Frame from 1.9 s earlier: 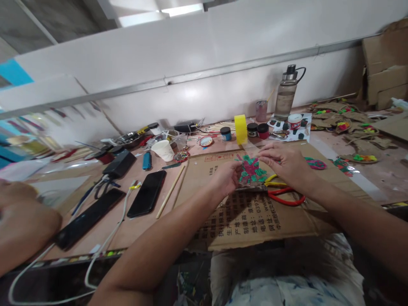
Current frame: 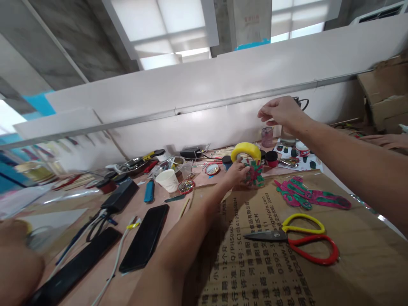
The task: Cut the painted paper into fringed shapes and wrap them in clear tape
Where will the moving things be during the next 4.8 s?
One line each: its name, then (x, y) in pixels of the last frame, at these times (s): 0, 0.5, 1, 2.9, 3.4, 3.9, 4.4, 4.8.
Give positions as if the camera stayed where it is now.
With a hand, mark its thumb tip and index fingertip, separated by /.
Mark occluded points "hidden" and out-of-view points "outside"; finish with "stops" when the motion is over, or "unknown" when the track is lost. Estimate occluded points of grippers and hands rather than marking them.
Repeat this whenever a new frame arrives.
pink and green painted paper cutout: (254, 171) (237, 151) (236, 146) (261, 181) (264, 183) (270, 190) stops
left hand: (248, 165)/(242, 166) (235, 147)/(239, 145) (232, 143)/(235, 140) (256, 175)/(254, 175) (258, 177)/(256, 177) (264, 185)/(262, 183) (262, 183)/(260, 182) (262, 182)/(263, 180)
right hand: (259, 114)/(260, 116) (251, 110)/(250, 114) (256, 117)/(254, 122) (274, 156)/(267, 160) (276, 174)/(269, 176) (278, 171)/(272, 173) (280, 176)/(273, 178) (281, 181)/(273, 184)

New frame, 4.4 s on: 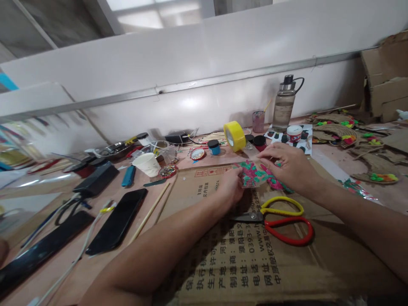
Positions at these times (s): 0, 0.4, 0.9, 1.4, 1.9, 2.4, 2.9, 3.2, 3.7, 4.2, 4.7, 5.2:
right hand: (262, 159)/(255, 162) (263, 165)/(255, 167) (268, 172)/(258, 175) (268, 171)/(260, 172) (268, 171)/(263, 175) (267, 174)/(264, 178) (267, 175)/(262, 180) (265, 177)/(262, 181) stops

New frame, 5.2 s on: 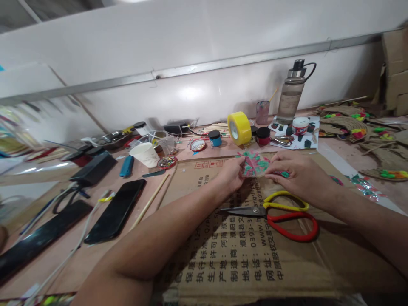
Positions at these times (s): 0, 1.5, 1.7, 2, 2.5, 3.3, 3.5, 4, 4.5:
left hand: (247, 158)/(251, 156) (247, 158)/(251, 155) (247, 157)/(251, 155) (247, 157)/(251, 155) (246, 155)/(249, 153) (254, 157)/(251, 154) (250, 156)/(249, 152) (255, 159)/(251, 154) (257, 162)/(251, 151)
right hand: (268, 173)/(265, 178) (268, 174)/(265, 179) (268, 174)/(265, 179) (268, 174)/(264, 179) (269, 176)/(265, 183) (270, 186)/(267, 191) (266, 193)/(267, 201) (270, 168)/(271, 169) (261, 172)/(267, 174)

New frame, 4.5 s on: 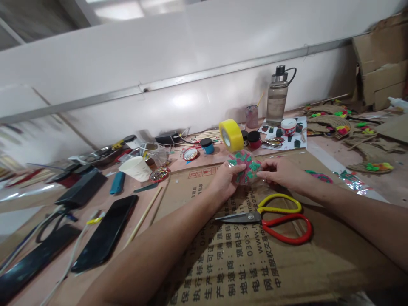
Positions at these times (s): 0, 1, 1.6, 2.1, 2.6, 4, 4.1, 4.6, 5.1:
left hand: (248, 166)/(243, 156) (238, 157)/(241, 157) (238, 158)/(238, 161) (250, 162)/(243, 158) (252, 171)/(243, 158) (242, 162)/(240, 156) (242, 161)/(240, 156) (243, 162)/(239, 157) (244, 165)/(238, 152)
right hand: (254, 176)/(260, 177) (253, 184)/(245, 175) (259, 180)/(258, 192) (261, 184)/(257, 192) (258, 166)/(260, 156) (252, 172)/(253, 157) (257, 161)/(256, 156) (260, 163)/(259, 155) (260, 160)/(254, 166)

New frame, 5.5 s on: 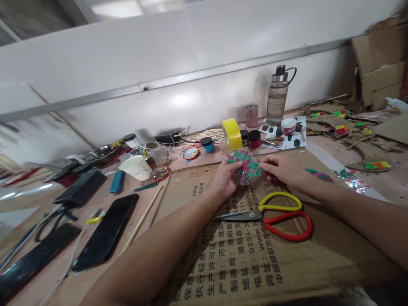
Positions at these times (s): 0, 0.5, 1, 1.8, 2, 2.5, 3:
right hand: (255, 166)/(263, 172) (256, 163)/(262, 172) (256, 164)/(261, 172) (256, 164)/(259, 171) (258, 157)/(258, 162) (246, 145)/(245, 145) (251, 147)/(248, 148)

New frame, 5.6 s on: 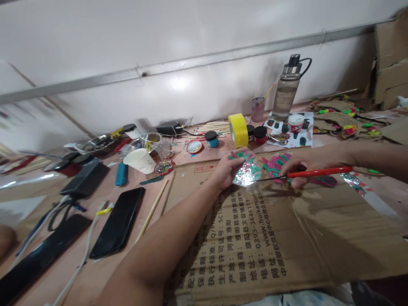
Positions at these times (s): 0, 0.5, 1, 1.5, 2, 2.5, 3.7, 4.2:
scissors with red and yellow handles: (284, 177) (278, 174) (278, 175) (279, 175) (281, 176) (279, 176) (289, 191) (298, 187)
right hand: (280, 173)/(283, 168) (286, 188)/(289, 186) (287, 190)/(288, 189) (288, 192)/(286, 187) (292, 194)/(283, 189) (286, 194)/(280, 187) (296, 208)/(280, 190) (306, 198)/(293, 190)

